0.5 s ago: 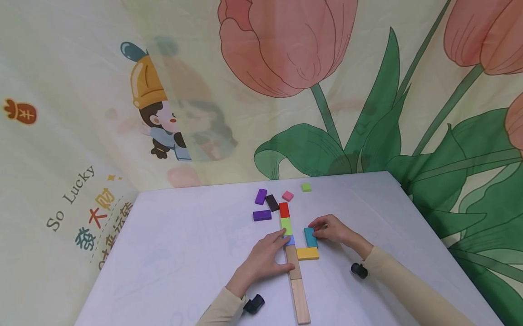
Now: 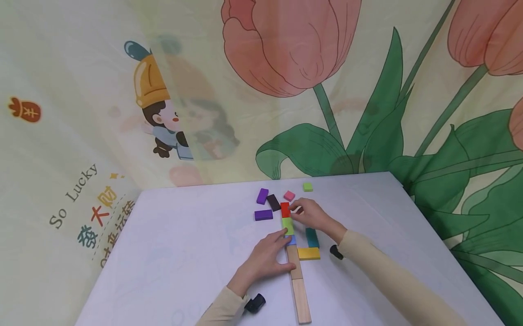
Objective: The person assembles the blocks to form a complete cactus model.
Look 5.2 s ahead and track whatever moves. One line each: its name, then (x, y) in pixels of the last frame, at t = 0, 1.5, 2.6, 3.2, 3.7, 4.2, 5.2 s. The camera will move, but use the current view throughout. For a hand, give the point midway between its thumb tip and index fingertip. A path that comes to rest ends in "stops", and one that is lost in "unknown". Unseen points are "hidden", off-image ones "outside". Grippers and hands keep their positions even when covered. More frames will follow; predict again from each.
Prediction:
dark brown rectangular block: (274, 203) (272, 207) (309, 212) (309, 216) stops
right hand: (288, 215) (268, 203) (308, 204) (306, 208) (305, 208) (305, 209) (304, 212)

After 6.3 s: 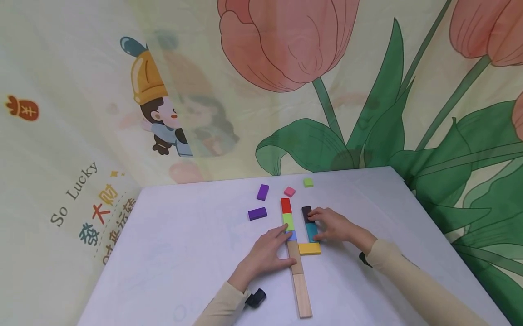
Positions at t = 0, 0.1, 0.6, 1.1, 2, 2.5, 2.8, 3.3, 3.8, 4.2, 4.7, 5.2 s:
small lime green square block: (308, 183) (308, 183) (308, 183) (308, 183) (305, 177) (281, 185) (279, 190) (282, 193) stops

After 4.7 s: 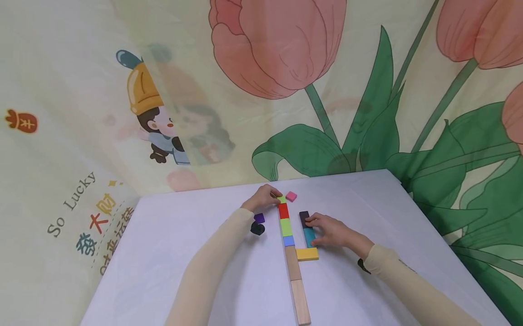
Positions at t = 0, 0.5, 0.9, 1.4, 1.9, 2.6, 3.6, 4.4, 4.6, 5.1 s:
dark purple rectangular block: (259, 218) (259, 218) (257, 219) (264, 226) (273, 236) stops
left hand: (280, 200) (277, 194) (259, 214) (263, 228) (273, 238) (281, 211) (296, 195) (300, 201) (296, 198) (259, 198)

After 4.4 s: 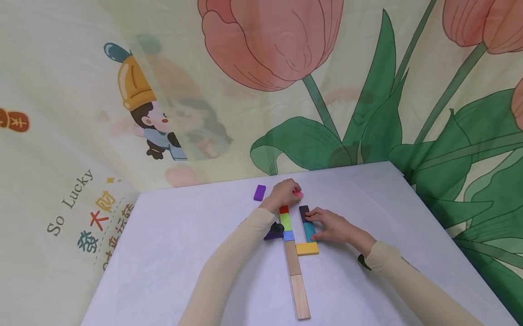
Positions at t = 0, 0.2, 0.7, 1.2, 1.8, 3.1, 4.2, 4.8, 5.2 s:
bright purple rectangular block: (259, 193) (259, 193) (260, 192) (260, 192) (260, 201) (262, 220) stops
left hand: (300, 195) (296, 192) (258, 193) (260, 192) (258, 195) (259, 213) (267, 226) (268, 226) (281, 202)

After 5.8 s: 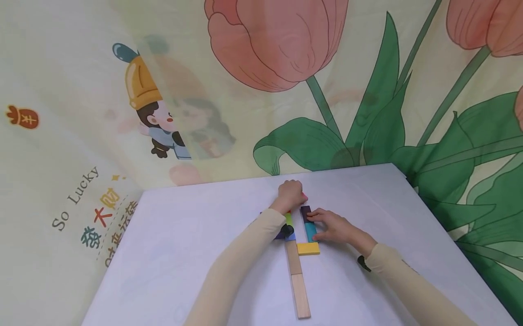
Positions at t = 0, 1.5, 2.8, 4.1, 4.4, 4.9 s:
small pink square block: (303, 197) (264, 208) (264, 208) hidden hidden hidden
left hand: (302, 197) (264, 204) (266, 203) (286, 204) stops

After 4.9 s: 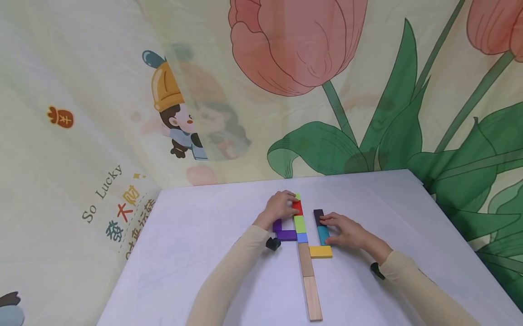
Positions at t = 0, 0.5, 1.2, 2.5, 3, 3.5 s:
left hand: (298, 207) (299, 208) (299, 220) (295, 202) (294, 201) (288, 197)

